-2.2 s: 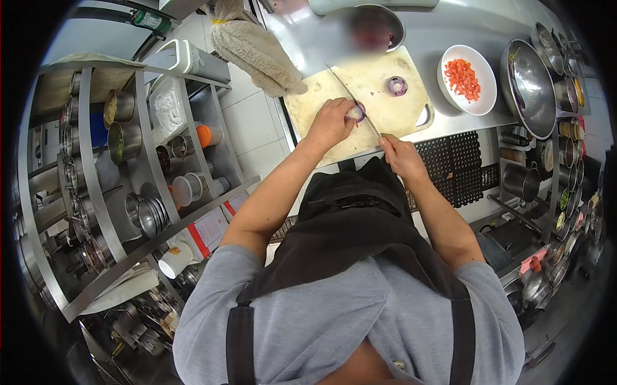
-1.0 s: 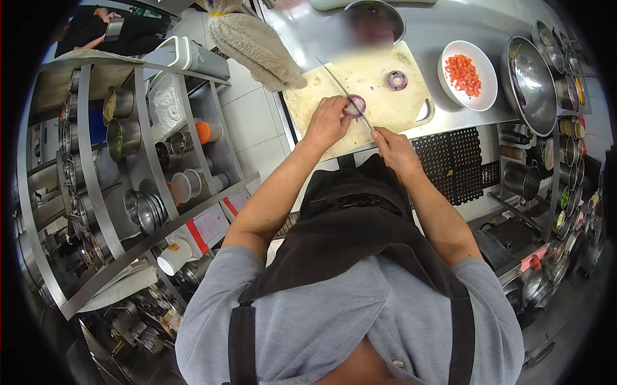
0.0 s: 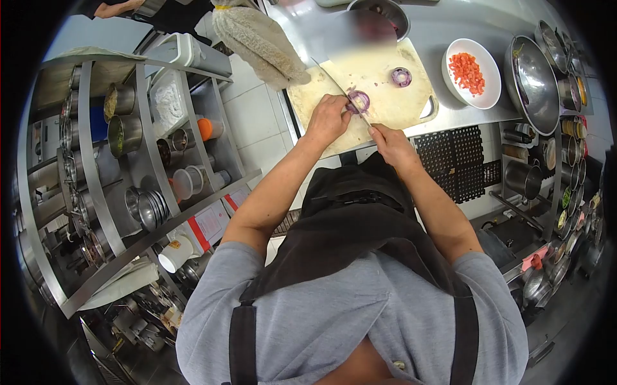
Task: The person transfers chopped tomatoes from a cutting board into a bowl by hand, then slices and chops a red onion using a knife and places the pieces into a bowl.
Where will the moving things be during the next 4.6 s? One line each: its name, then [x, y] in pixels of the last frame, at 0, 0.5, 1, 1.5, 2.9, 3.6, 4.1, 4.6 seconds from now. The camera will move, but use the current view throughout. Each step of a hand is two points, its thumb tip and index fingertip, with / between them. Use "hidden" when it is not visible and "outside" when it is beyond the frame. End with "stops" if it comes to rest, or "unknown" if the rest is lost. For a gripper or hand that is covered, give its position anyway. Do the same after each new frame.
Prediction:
chef's knife with yellow handle: [356, 108] [395, 110] [389, 124] [388, 128] [362, 108] [358, 104] [354, 104] [352, 107]
left hand: [350, 114]/[348, 104] [347, 106]/[371, 96] [355, 113]/[365, 95] [352, 116]/[362, 102] [355, 118]/[355, 101] [352, 120]/[350, 102] [349, 119]/[345, 101] [346, 118]/[343, 102]
right hand: [370, 129]/[371, 129] [407, 135]/[404, 134] [401, 149]/[397, 157] [399, 153]/[395, 157] [376, 131]/[378, 132] [371, 122]/[371, 124] [366, 123]/[367, 125] [364, 126]/[365, 128]

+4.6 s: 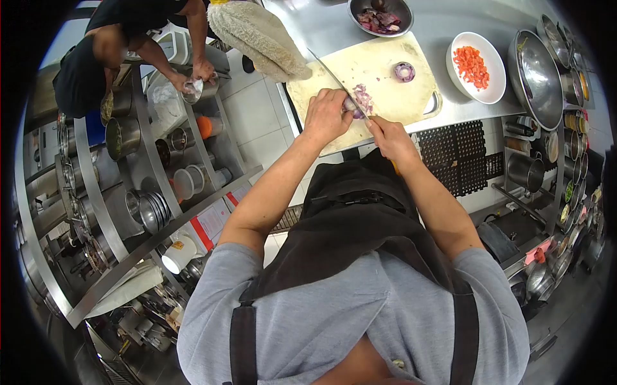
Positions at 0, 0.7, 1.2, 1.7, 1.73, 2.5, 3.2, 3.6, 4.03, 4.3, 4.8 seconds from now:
chef's knife with yellow handle: [356, 103] [355, 106] [359, 111] [356, 109] [356, 110] [355, 109] [351, 110] [346, 101] stops
left hand: [350, 114]/[346, 98] [347, 111]/[342, 98] [345, 110]/[340, 100] [344, 110]/[341, 99] [344, 110]/[341, 99] [339, 106]/[340, 101] [336, 107]/[337, 103] [337, 109]/[339, 102] [333, 111]/[335, 103] [336, 115]/[337, 103] [333, 116]/[331, 101]
right hand: [369, 122]/[369, 124] [369, 128]/[370, 128] [375, 132]/[375, 134] [373, 133]/[372, 141] [371, 132]/[371, 138] [370, 132]/[369, 136] [367, 132]/[366, 136] [362, 122]/[361, 124] [357, 123]/[357, 126] [366, 127]/[367, 132] [363, 125]/[363, 127]

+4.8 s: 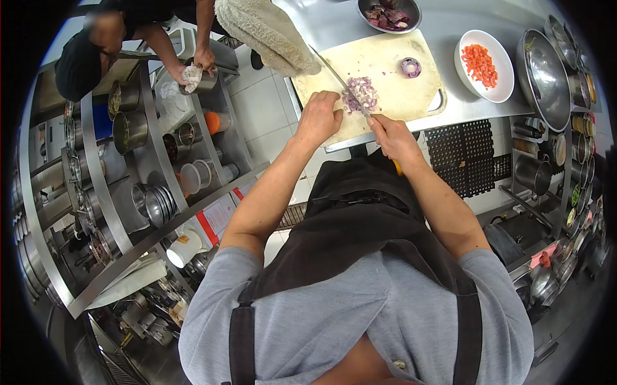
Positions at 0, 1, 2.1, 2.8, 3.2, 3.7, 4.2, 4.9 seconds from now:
chef's knife with yellow handle: [355, 99] [391, 112] [438, 141] [418, 137] [401, 133] [382, 131] [506, 143] [495, 152]
red onion half: [360, 95] [366, 102] [364, 95] [367, 100] [366, 95] [343, 90] [485, 56] [476, 66]
left hand: [340, 111]/[339, 97] [351, 115]/[369, 88] [352, 92]/[353, 78] [370, 93]/[365, 80] [376, 94]/[364, 76] [355, 83]/[352, 76] [502, 57]/[500, 49] [453, 38]/[450, 32]
right hand: [370, 121]/[371, 123] [400, 139]/[395, 132] [452, 186]/[457, 165] [429, 177]/[434, 158] [406, 162]/[411, 140] [397, 165]/[393, 136] [504, 175]/[508, 147] [497, 189]/[498, 161]

